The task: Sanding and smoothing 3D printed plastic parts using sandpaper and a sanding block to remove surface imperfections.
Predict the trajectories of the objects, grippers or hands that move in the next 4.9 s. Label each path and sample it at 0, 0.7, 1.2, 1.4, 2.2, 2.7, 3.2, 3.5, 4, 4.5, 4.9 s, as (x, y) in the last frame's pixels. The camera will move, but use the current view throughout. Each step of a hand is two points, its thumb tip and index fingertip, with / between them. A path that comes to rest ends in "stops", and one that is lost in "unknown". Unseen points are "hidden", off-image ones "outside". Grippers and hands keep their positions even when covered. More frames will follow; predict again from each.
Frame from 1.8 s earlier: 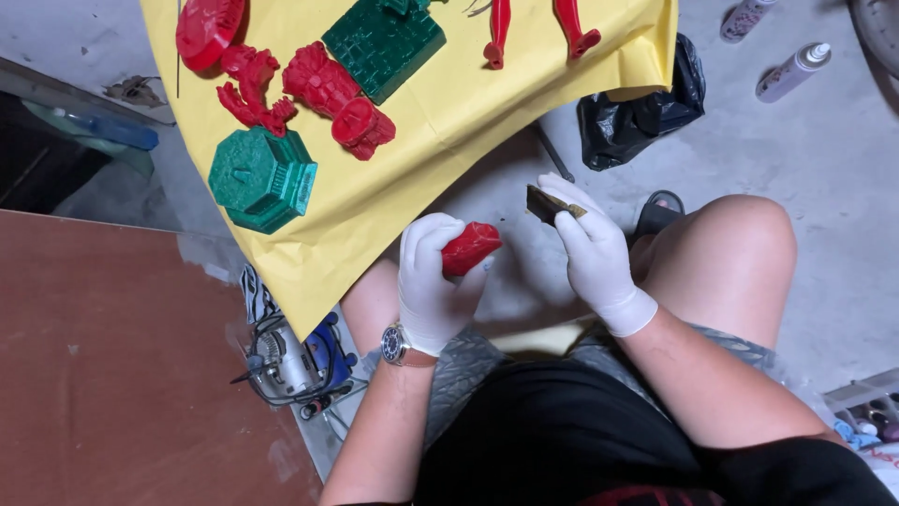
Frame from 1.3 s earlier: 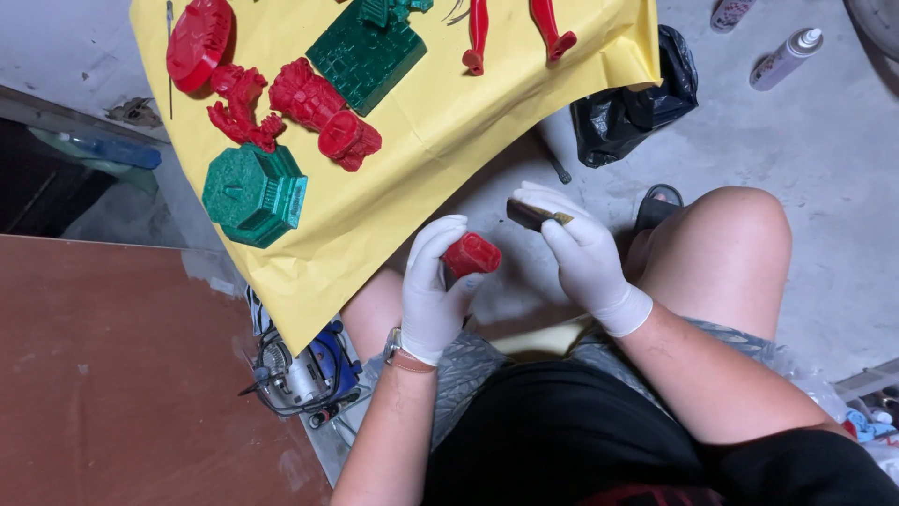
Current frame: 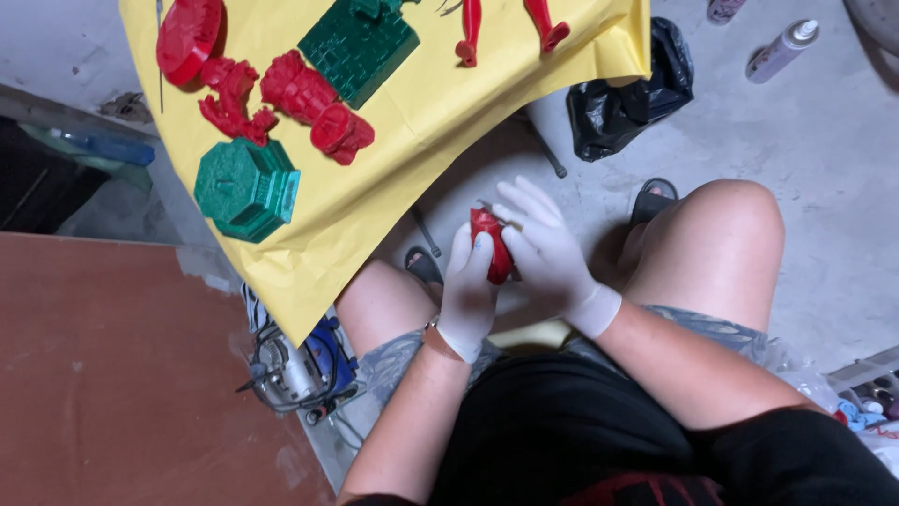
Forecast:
red figure torso: (490, 245) (492, 236) (490, 243) (492, 246) (489, 241) (497, 239) (497, 227) (490, 224) (494, 224) (497, 253) (461, 233)
folded dark sandpaper piece: (503, 218) (513, 213) (501, 226) (501, 227) (506, 221) (502, 218) (507, 207) (515, 210) (510, 212) (507, 236) (534, 192)
left hand: (483, 233)/(486, 221) (507, 223)/(495, 214) (496, 234)/(496, 236) (501, 232)/(501, 234) (499, 229)/(498, 233) (520, 225)/(506, 223) (517, 229)/(499, 220) (503, 224)/(482, 213) (518, 216)/(496, 208) (518, 214)/(498, 204) (477, 238)/(452, 206)
right hand: (509, 226)/(497, 207) (521, 220)/(506, 209) (519, 231)/(499, 216) (518, 231)/(497, 216) (518, 228)/(498, 213) (517, 224)/(498, 210) (517, 220)/(503, 203) (532, 214)/(516, 193) (521, 223)/(505, 205) (516, 245)/(501, 229) (556, 181)/(545, 163)

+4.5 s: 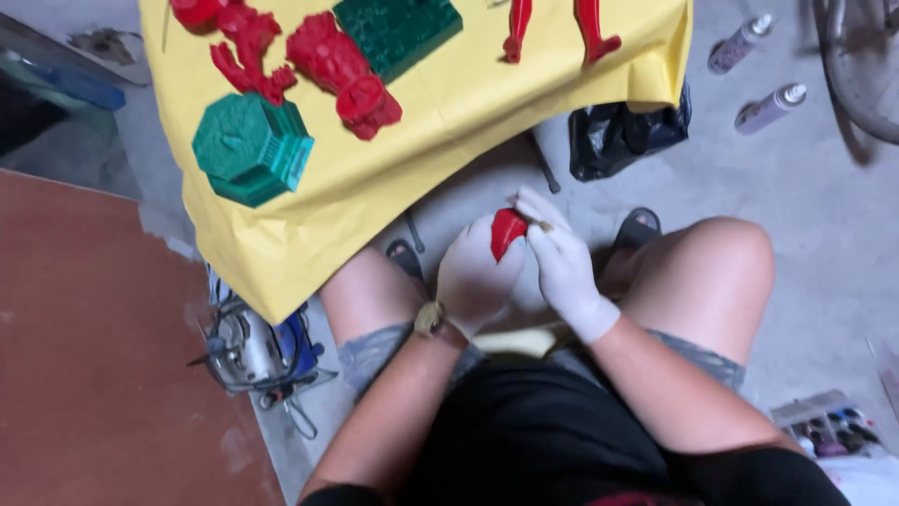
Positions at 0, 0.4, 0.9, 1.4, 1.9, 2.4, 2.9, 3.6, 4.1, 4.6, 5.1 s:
red figure torso: (506, 232) (475, 205) (449, 220) (458, 211) (449, 213) (346, 91) (373, 160) (371, 170) (216, 7) outside outside
folded dark sandpaper piece: (530, 214) (565, 173) outside outside outside outside stops
red figure legs: (555, 17) (555, 17) (555, 17) (555, 17) outside (436, 140) (427, 216) (408, 234) (316, 196) hidden hidden
left hand: (535, 194)/(514, 181) (491, 212)/(470, 175) (463, 229)/(448, 195) (470, 222)/(451, 187) (467, 230)/(443, 185) (349, 125)/(330, 38) (366, 186)/(354, 134) (359, 189)/(366, 143) (344, 99)/outside outside outside
right hand: (531, 226)/(517, 207) (583, 166)/(575, 146) outside outside outside (543, 136)/(556, 91) (508, 203)/(526, 174) (494, 224)/(500, 189) (448, 168)/(470, 120) (405, 121)/(434, 67) (390, 57)/(415, 3)

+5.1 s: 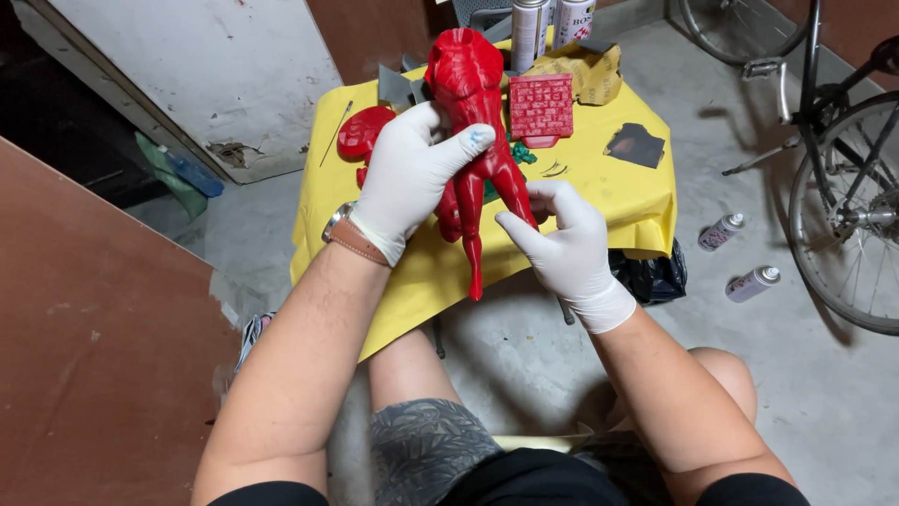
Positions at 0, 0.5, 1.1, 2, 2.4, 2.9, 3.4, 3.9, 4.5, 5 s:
red figure torso: (465, 79) (457, 72) (459, 93) (486, 115) (490, 119) (486, 123) (525, 134) (508, 163) (501, 185) (498, 188)
red figure legs: (489, 186) (484, 172) (487, 197) (504, 219) (503, 222) (501, 225) (498, 228) (487, 236) (503, 259) (500, 263)
left hand: (496, 126)/(482, 118) (472, 128)/(468, 108) (465, 153)/(464, 119) (499, 200)/(490, 142) (506, 201)/(489, 152) (502, 205)/(487, 159) (505, 213)/(492, 154) (489, 196)/(503, 178) (510, 199)/(506, 179) (502, 206)/(499, 184)
right hand: (499, 210)/(519, 188) (491, 199)/(515, 174) (494, 175)/(519, 130) (513, 160)/(507, 143) (510, 159)/(501, 137) (506, 179)/(503, 136) (517, 168)/(518, 145) (532, 194)/(517, 167) (529, 217)/(517, 173) (538, 218)/(527, 182)

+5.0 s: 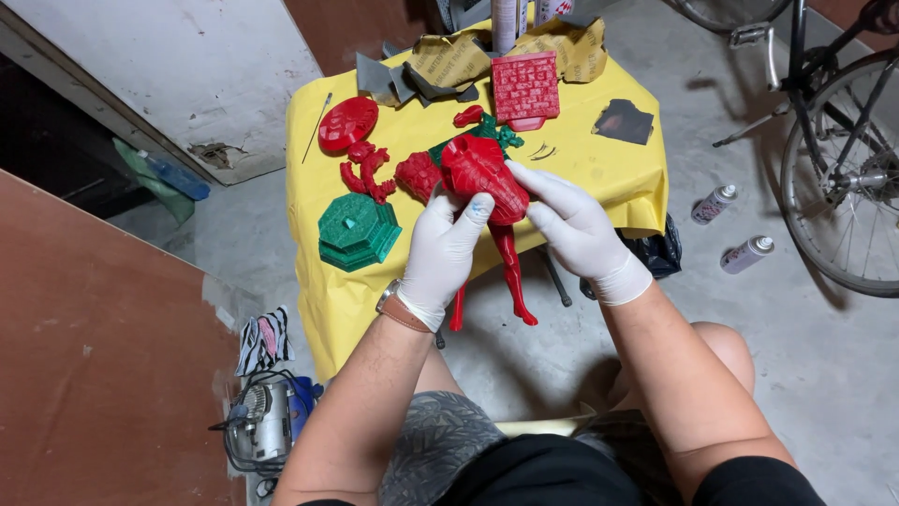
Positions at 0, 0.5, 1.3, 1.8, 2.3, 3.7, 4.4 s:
red figure torso: (485, 177) (490, 207) (476, 215) (486, 213) (502, 219) (510, 222) (512, 225)
folded dark sandpaper piece: (624, 122) (624, 122) (621, 121) (578, 209) (565, 225) (564, 224) (578, 216)
red figure legs: (492, 253) (493, 264) (488, 259) (505, 266) (520, 275) (530, 282) (528, 279)
left hand: (490, 195)/(485, 172) (499, 217)/(474, 180) (456, 194)/(456, 188) (465, 191)/(471, 192) (481, 201)/(485, 204) (493, 201)/(493, 208) (493, 199)/(499, 209)
right hand: (528, 206)/(514, 169) (514, 233)/(502, 188) (610, 136)/(634, 89) (555, 234)/(576, 173) (547, 240)/(579, 207) (540, 238)/(573, 208) (559, 227)/(588, 204)

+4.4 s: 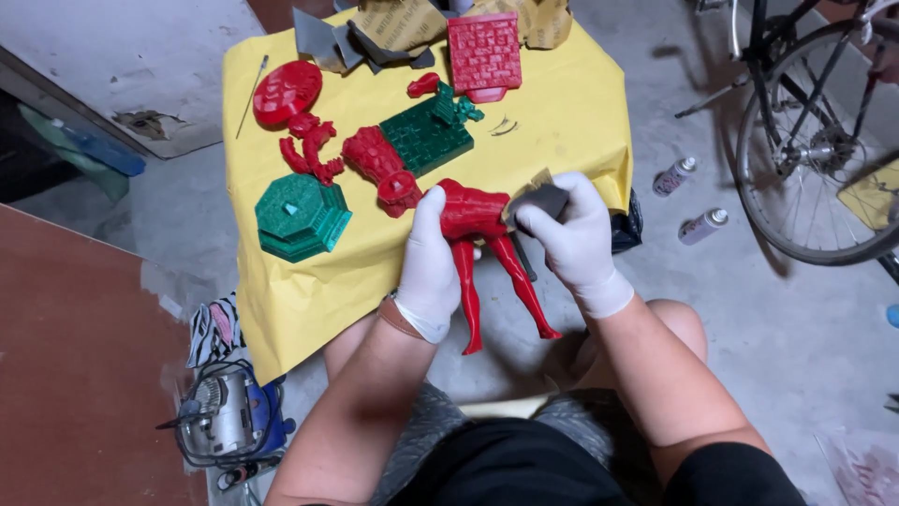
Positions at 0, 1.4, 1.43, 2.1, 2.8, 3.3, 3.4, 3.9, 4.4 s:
red figure torso: (468, 211) (478, 215) (479, 217) (474, 227) (496, 272) (474, 222) (485, 229) (450, 238) (447, 256)
folded dark sandpaper piece: (538, 201) (573, 178) (576, 182) (537, 225) (533, 235) (543, 256) (537, 265) (559, 125) (547, 126)
red figure legs: (486, 270) (490, 274) (490, 274) (492, 282) (488, 220) (481, 285) (491, 292) (458, 294) (446, 309)
left hand: (445, 184)/(455, 192) (451, 192)/(462, 198) (450, 191)/(463, 195) (451, 207)/(473, 198) (505, 301)/(504, 241) (452, 193)/(461, 206) (470, 195)/(479, 211) (426, 207)/(435, 218) (430, 233)/(436, 246)
right hand: (519, 211)/(550, 186) (547, 183)/(579, 170) (551, 185)/(578, 172) (518, 230)/(531, 222) (527, 223)/(525, 214) (529, 268)/(562, 242) (500, 270)/(522, 262) (552, 129)/(572, 105) (470, 235)/(461, 181)

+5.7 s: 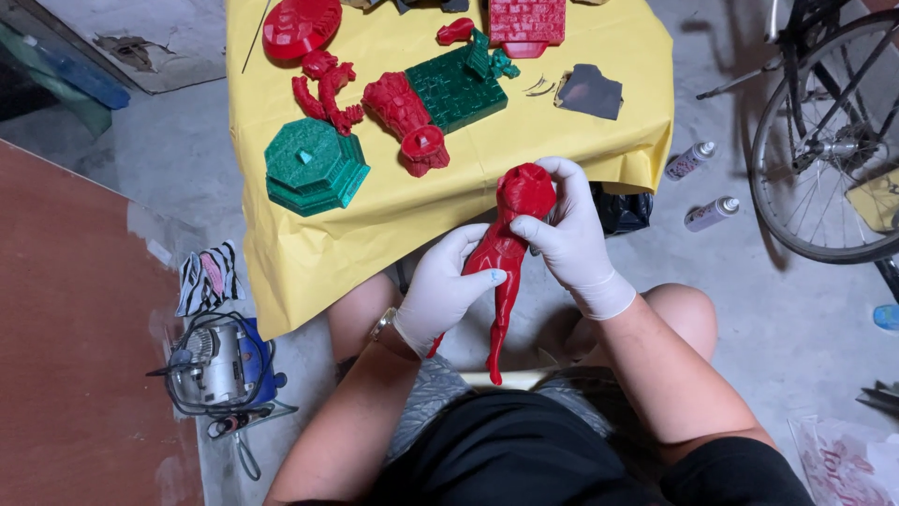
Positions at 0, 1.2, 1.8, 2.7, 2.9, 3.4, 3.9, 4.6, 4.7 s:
red figure torso: (523, 201) (507, 203) (500, 214) (458, 208) (471, 211) (525, 234) stops
folded dark sandpaper piece: (590, 91) (590, 91) (590, 91) (589, 92) (618, 106) (569, 235) (550, 236) stops
red figure legs: (490, 281) (487, 293) (482, 300) (468, 307) (477, 304) (513, 295) stops
left hand: (508, 272)/(495, 223) (488, 247)/(492, 212) (494, 248)/(492, 203) (440, 231)/(487, 241) (454, 235)/(497, 242) (528, 244)/(539, 258) (530, 240)/(536, 253) stops
right hand: (513, 222)/(545, 165) (508, 228)/(531, 169) (485, 244)/(523, 170) (586, 110)/(613, 95) (616, 124)/(657, 61) (564, 248)/(571, 213) (535, 255)/(549, 217) (537, 246)/(552, 236) (542, 243)/(559, 233)

